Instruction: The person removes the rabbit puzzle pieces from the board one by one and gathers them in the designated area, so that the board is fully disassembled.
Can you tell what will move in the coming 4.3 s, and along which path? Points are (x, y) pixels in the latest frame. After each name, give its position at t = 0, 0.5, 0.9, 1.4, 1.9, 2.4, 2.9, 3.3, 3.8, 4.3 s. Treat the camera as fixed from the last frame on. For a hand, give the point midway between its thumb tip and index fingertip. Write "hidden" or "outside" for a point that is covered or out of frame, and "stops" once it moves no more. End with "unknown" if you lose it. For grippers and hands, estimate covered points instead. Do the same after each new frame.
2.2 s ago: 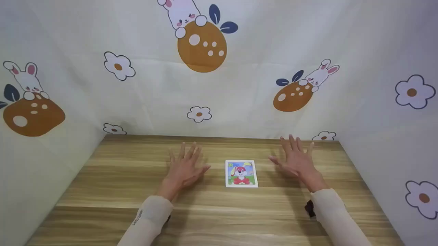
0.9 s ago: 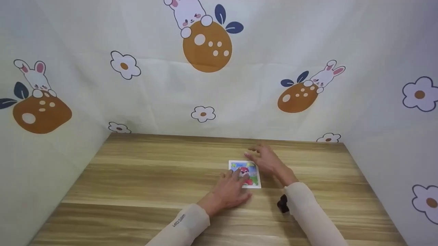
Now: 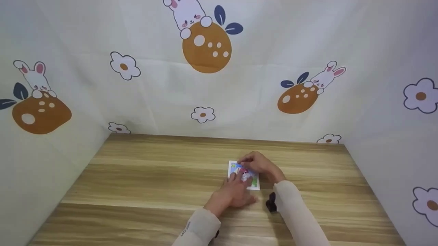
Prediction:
blue and green corner puzzle piece: (234, 167) (234, 167) (234, 167) (234, 166) (233, 166) (246, 159) (270, 161) (272, 168) (272, 169) hidden
right hand: (238, 165) (237, 166) (237, 164) (236, 163) (234, 164) (246, 157) (270, 159) (272, 166) (269, 164) (251, 161)

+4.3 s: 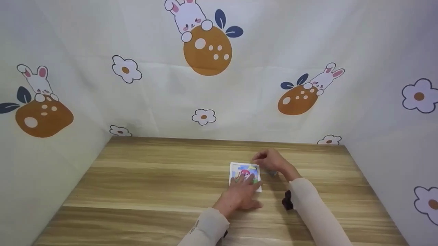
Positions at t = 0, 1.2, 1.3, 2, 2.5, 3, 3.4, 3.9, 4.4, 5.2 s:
blue and red edge puzzle piece: (244, 168) (243, 168) (244, 168) (248, 165) (266, 159) (277, 164) (284, 167) (284, 169) (283, 170) hidden
right hand: (252, 163) (240, 170) (241, 170) (247, 164) (265, 159) (276, 162) (282, 166) (283, 169) (280, 167) (251, 167)

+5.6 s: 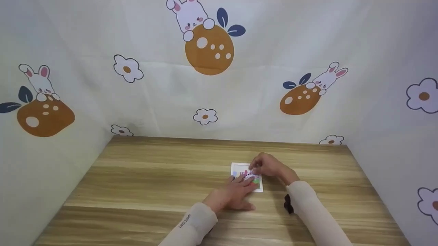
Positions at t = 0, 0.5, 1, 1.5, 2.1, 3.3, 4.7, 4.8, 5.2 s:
yellow and blue corner puzzle piece: (255, 169) (256, 169) (257, 167) (276, 161) (300, 166) (300, 172) stops
right hand: (249, 173) (250, 173) (256, 164) (274, 159) (297, 163) (295, 171) (242, 170) (241, 171) (237, 175)

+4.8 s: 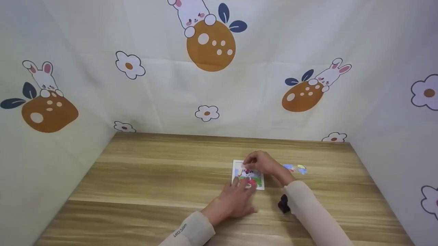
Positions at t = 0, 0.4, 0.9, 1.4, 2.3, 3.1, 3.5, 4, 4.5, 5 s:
blue and orange edge puzzle piece: (239, 173) (238, 173) (238, 173) (240, 167) (275, 169) (278, 177) stops
left hand: (255, 200) (255, 200) (255, 199) (255, 200) (255, 200) (255, 199) (255, 199) (264, 200) stops
right hand: (243, 168) (239, 171) (239, 172) (241, 167) (275, 168) (278, 179) (278, 176) (262, 165) (248, 170) (246, 170)

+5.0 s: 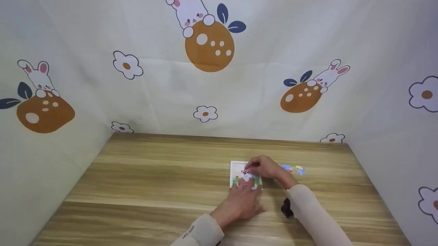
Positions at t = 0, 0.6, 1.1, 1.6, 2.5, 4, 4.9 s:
rabbit face puzzle piece: (246, 174) (246, 173) (248, 170) (274, 169) (289, 177) (289, 179) hidden
right hand: (245, 171) (245, 170) (247, 166) (271, 164) (288, 174) (284, 176) (255, 175)

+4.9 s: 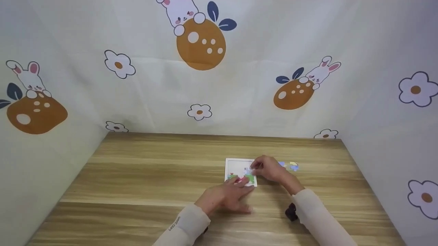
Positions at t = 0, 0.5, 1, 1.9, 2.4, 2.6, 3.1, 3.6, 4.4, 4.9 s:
pale blue and white edge puzzle piece: (249, 172) (249, 172) (249, 170) (274, 164) (294, 166) (295, 171) (296, 176) stops
right hand: (250, 172) (249, 173) (249, 169) (277, 162) (294, 165) (295, 169) (295, 175) (296, 177) (264, 165) (249, 164)

